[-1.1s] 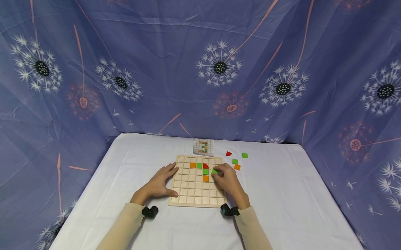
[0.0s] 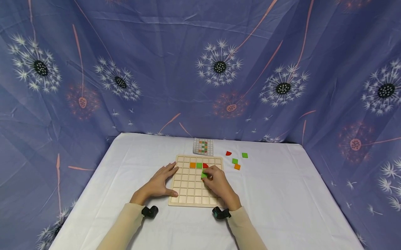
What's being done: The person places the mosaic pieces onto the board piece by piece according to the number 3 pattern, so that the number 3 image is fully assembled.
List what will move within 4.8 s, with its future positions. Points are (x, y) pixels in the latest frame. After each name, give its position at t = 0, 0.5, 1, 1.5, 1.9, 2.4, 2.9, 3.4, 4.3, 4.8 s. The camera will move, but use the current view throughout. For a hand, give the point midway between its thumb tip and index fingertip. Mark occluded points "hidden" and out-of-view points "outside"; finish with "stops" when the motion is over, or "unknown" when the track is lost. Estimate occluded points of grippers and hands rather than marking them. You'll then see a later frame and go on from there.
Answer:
right hand: (202, 177) (198, 179) (196, 181) (197, 180) (196, 180) (197, 180) (205, 173) (218, 168) (235, 159) (238, 159)

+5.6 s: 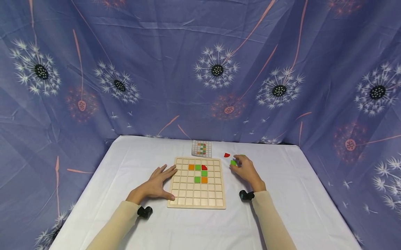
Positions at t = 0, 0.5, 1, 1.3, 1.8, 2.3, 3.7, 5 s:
green square mosaic tile: (233, 162) (233, 163) (233, 163) (233, 163) (232, 163) (231, 163) (214, 177) (204, 186)
right hand: (233, 162) (232, 163) (233, 164) (234, 163) (232, 163) (231, 163) (213, 179) (204, 188)

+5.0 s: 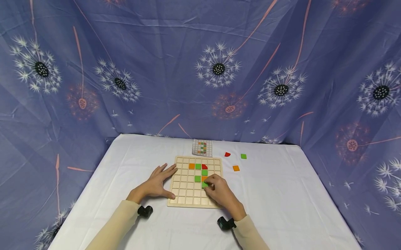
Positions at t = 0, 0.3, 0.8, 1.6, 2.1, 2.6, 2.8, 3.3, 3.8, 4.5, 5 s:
right hand: (204, 187) (204, 188) (203, 188) (203, 186) (206, 181) (211, 171) (214, 167) (223, 155) (226, 154) stops

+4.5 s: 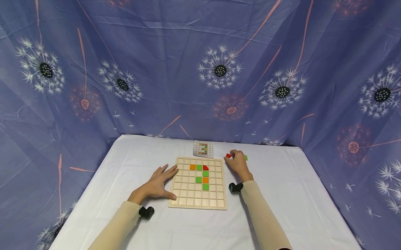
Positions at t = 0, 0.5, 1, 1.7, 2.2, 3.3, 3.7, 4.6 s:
red quarter-circle mosaic tile: (229, 156) (228, 156) (228, 156) (227, 157) (223, 164) (208, 191) (206, 194) (205, 193)
right hand: (228, 156) (228, 157) (227, 157) (226, 158) (222, 165) (206, 196) (204, 198) (203, 198)

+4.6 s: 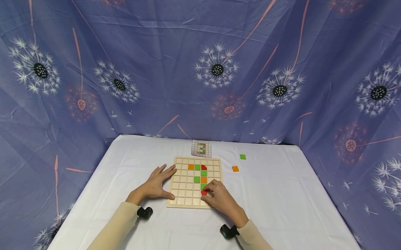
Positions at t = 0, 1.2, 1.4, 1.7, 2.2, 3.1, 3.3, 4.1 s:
right hand: (201, 197) (205, 193) (210, 189) (215, 184) (229, 173) (244, 158) stops

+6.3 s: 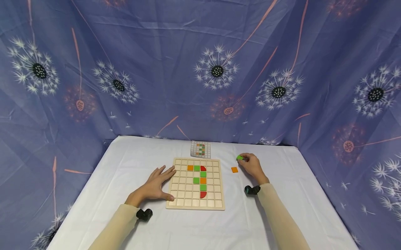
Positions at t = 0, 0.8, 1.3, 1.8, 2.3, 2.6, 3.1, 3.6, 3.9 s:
green square mosaic tile: (240, 158) (230, 161) (219, 170) (214, 175) (209, 181) (205, 183) (201, 187) (197, 190) (196, 193)
right hand: (240, 159) (230, 162) (218, 172) (213, 177) (207, 183) (205, 185) (200, 190) (196, 194) (195, 197)

